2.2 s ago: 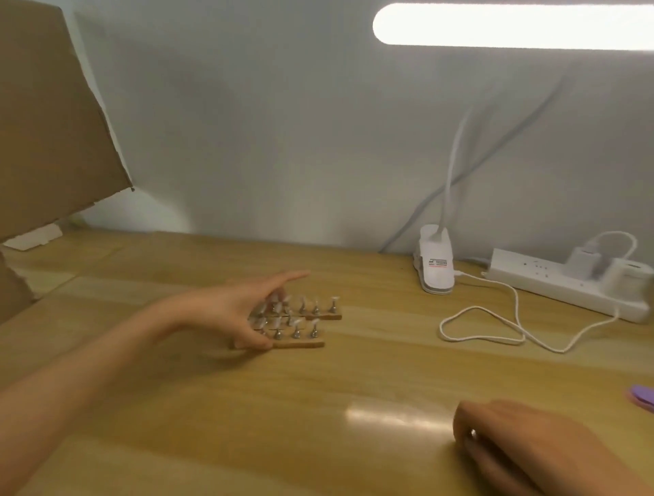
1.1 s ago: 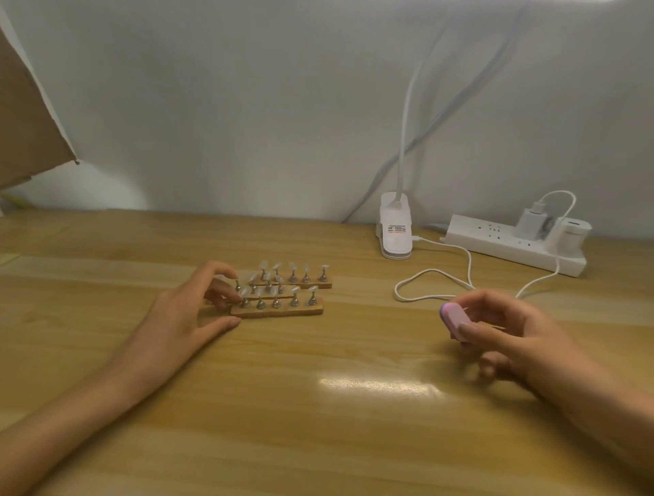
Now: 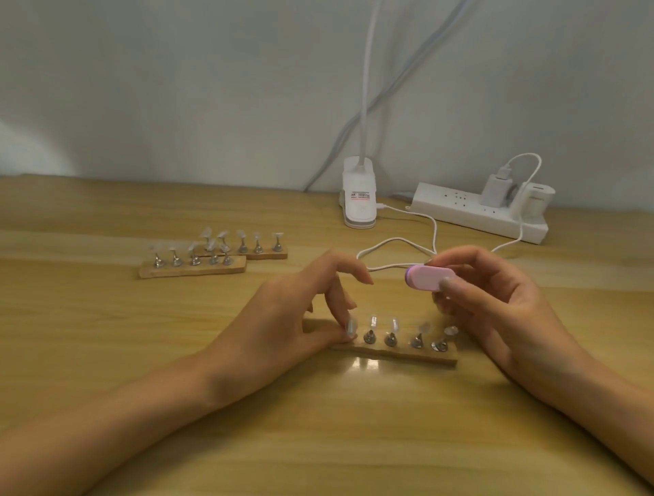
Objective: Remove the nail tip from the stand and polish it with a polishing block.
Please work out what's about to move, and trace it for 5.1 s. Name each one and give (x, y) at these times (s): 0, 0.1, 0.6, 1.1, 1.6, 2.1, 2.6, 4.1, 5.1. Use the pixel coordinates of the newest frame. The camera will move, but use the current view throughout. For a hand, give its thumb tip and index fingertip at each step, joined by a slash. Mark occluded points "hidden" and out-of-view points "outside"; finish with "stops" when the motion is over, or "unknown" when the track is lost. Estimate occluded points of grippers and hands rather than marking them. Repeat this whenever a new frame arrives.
pink and purple polishing block: (430, 278) (433, 281) (380, 324) (379, 326) (389, 305) (393, 299) (384, 312) (378, 337) (385, 322)
clear nail tip: (352, 326) (352, 320) (357, 323) (363, 328) (370, 333) (374, 327) hidden hidden hidden
left hand: (356, 328)/(368, 278) (361, 322)/(367, 263) (364, 309)/(350, 238) (369, 318)/(352, 246) (378, 322)/(359, 246) (378, 323)/(363, 244) (373, 321)/(358, 248) (380, 320)/(364, 250) (385, 326)/(376, 245)
right hand: (438, 288)/(433, 271) (440, 281)/(435, 267) (393, 323)/(386, 317) (384, 322)/(372, 314) (384, 315)/(375, 309) (384, 314)/(373, 303) (380, 321)/(369, 312) (381, 329)/(362, 320) (381, 320)/(368, 315)

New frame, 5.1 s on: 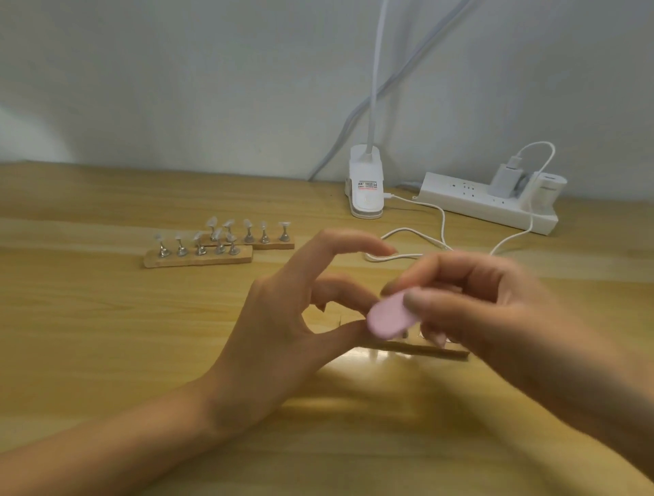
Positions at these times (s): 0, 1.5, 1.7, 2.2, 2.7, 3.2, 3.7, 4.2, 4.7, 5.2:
pink and purple polishing block: (396, 313) (411, 305) (433, 283) (395, 332) (405, 318) (438, 254) (393, 319) (401, 302) stops
clear nail tip: hidden (387, 330) (384, 321) (378, 309) (373, 297) (367, 285) (378, 305) (373, 304) hidden hidden
small metal nail tip holder: hidden hidden (382, 330) (376, 319) (371, 307) (366, 296) hidden hidden hidden hidden
left hand: (403, 317)/(396, 233) (399, 328)/(385, 247) (394, 322)/(381, 241) (396, 322)/(385, 242) (395, 320)/(377, 244) (379, 292)/(349, 215) (386, 318)/(386, 248) (380, 307)/(367, 227) (395, 315)/(373, 238) (403, 321)/(379, 247)
right hand: (401, 310)/(386, 305) (418, 299)/(410, 294) (451, 285)/(433, 278) (401, 319)/(394, 316) (417, 313)/(397, 311) (460, 252)/(441, 243) (407, 320)/(398, 306) (413, 303)/(415, 296) (418, 304)/(420, 295) (410, 312)/(419, 302)

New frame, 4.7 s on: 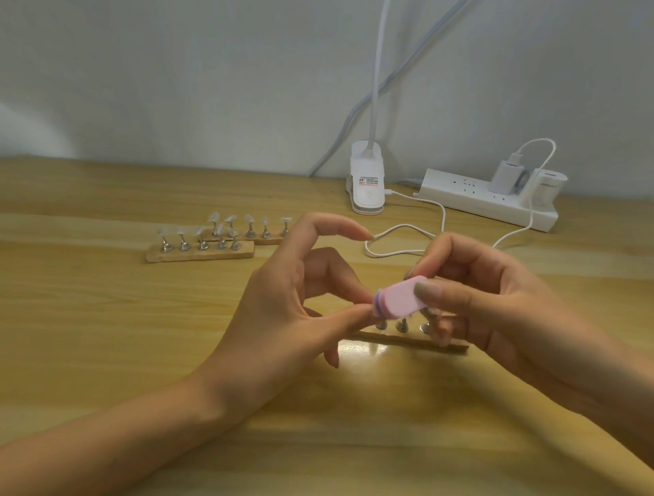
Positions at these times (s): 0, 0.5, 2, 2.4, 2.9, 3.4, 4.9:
pink and purple polishing block: (402, 298) (402, 300) (466, 292) (521, 326) stops
clear nail tip: hidden hidden hidden hidden (350, 259) (337, 252) (330, 270)
small metal nail tip holder: hidden hidden (375, 301) (339, 275) (347, 316) (307, 251) (337, 283)
left hand: (395, 308)/(374, 233) (403, 314)/(379, 241) (385, 312)/(378, 279) (354, 285)/(343, 263) (354, 320)/(364, 301) (317, 261)/(309, 231) (342, 289)/(333, 212)
right hand: (417, 297)/(420, 288) (410, 305)/(419, 295) (495, 278)/(464, 274) (525, 308)/(492, 294) (443, 332)/(422, 310) (347, 260)/(331, 250) (343, 282)/(340, 257)

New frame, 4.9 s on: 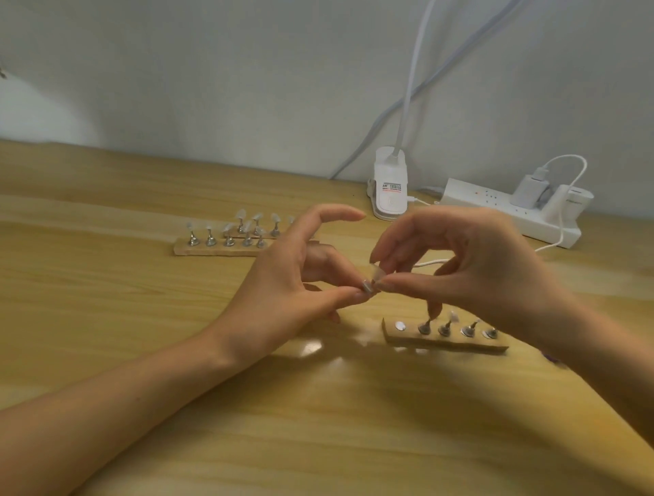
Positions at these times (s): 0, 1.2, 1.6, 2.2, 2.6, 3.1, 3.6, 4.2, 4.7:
pink and purple polishing block: (552, 358) (552, 358) (552, 358) (552, 358) (557, 353) (563, 348) (523, 332) (448, 309) (435, 313)
wooden nail tip stand: (446, 337) (446, 337) (446, 337) (446, 337) (446, 337) (446, 337) (435, 309) (409, 300) (409, 300)
clear nail tip: (377, 275) (383, 286) (381, 290) (383, 295) (398, 286) (433, 363) (415, 315) (406, 312) (412, 314)
small metal nail tip holder: (368, 287) (380, 295) (378, 296) hidden hidden hidden hidden hidden hidden
left hand: (372, 293)/(368, 217) (390, 298)/(377, 206) (391, 301)/(375, 212) (387, 287)/(375, 232) (406, 282)/(385, 234) (427, 372)/(438, 304) (409, 320)/(411, 279) (410, 325)/(399, 264) (414, 325)/(408, 258)
right hand: (382, 287)/(376, 262) (394, 307)/(368, 280) (388, 295)/(367, 276) (381, 304)/(357, 255) (414, 287)/(380, 243) (589, 385)/(543, 337) (519, 350)/(518, 330) (440, 330)/(440, 303) (438, 332)/(432, 293)

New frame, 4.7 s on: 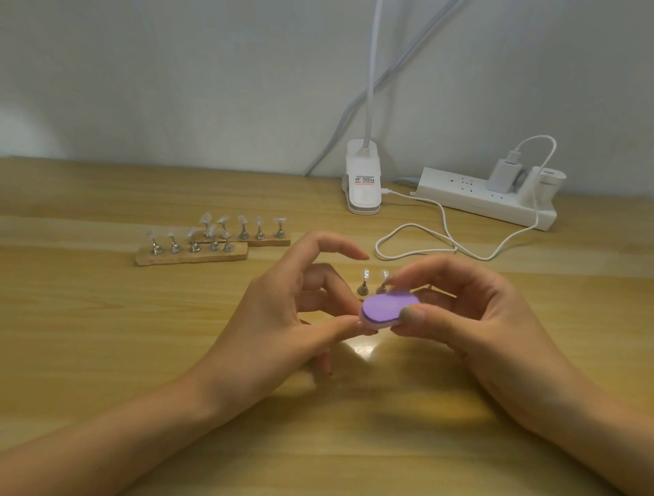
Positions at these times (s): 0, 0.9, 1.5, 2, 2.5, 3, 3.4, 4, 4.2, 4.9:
pink and purple polishing block: (390, 309) (398, 297) (425, 268) (445, 298) (459, 311) (456, 314) (429, 317) (439, 304) (423, 286) (384, 328)
clear nail tip: (364, 312) (374, 314) (372, 311) (378, 320) (382, 323) (382, 325) (386, 340) (361, 302) (367, 315) hidden
left hand: (378, 322)/(368, 252) (367, 317)/(358, 241) (378, 314)/(361, 226) (392, 327)/(376, 236) (392, 335)/(379, 235) (389, 338)/(375, 246) (401, 337)/(384, 246) (387, 310)/(356, 245) (393, 322)/(366, 249) (404, 334)/(378, 261)
right hand: (396, 328)/(393, 287) (407, 301)/(403, 276) (436, 280)/(416, 247) (424, 313)/(408, 292) (372, 355)/(385, 315) (377, 351)/(385, 321) (383, 335)/(355, 295) (413, 284)/(404, 307) (420, 300)/(387, 265) (379, 349)/(386, 307)

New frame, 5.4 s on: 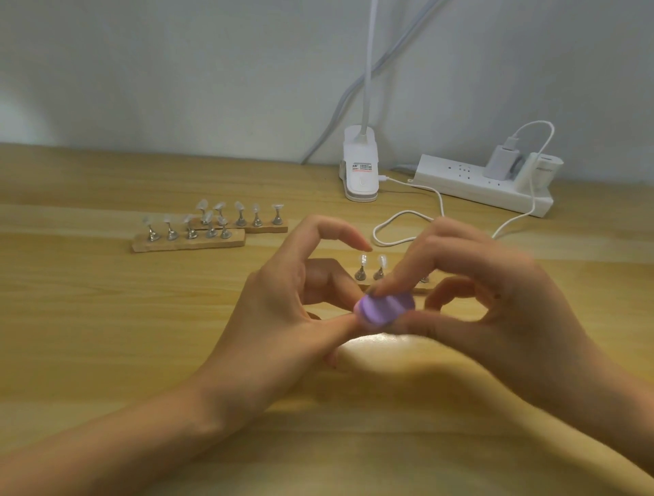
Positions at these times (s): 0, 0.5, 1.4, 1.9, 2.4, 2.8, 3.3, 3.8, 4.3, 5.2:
pink and purple polishing block: (384, 308) (402, 291) (394, 299) (420, 250) (439, 293) (447, 296) (459, 309) (439, 334) stops
clear nail tip: hidden (383, 312) (380, 311) (378, 310) (383, 314) (388, 303) (396, 317) (382, 344) stops
left hand: (395, 318)/(373, 242) (395, 318)/(374, 239) (401, 319)/(375, 243) (408, 308)/(385, 262) (394, 318)/(370, 256) (381, 314)/(372, 257) (400, 332)/(395, 254) (385, 362)/(392, 280) (402, 361)/(402, 267) (383, 356)/(393, 276)
right hand: (373, 328)/(381, 296) (387, 314)/(381, 294) (391, 310)/(377, 290) (432, 276)/(411, 247) (362, 343)/(372, 304) (372, 334)/(382, 306) (387, 338)/(386, 309) (373, 373)/(378, 346) (374, 363)/(375, 341) (376, 367)/(383, 351)

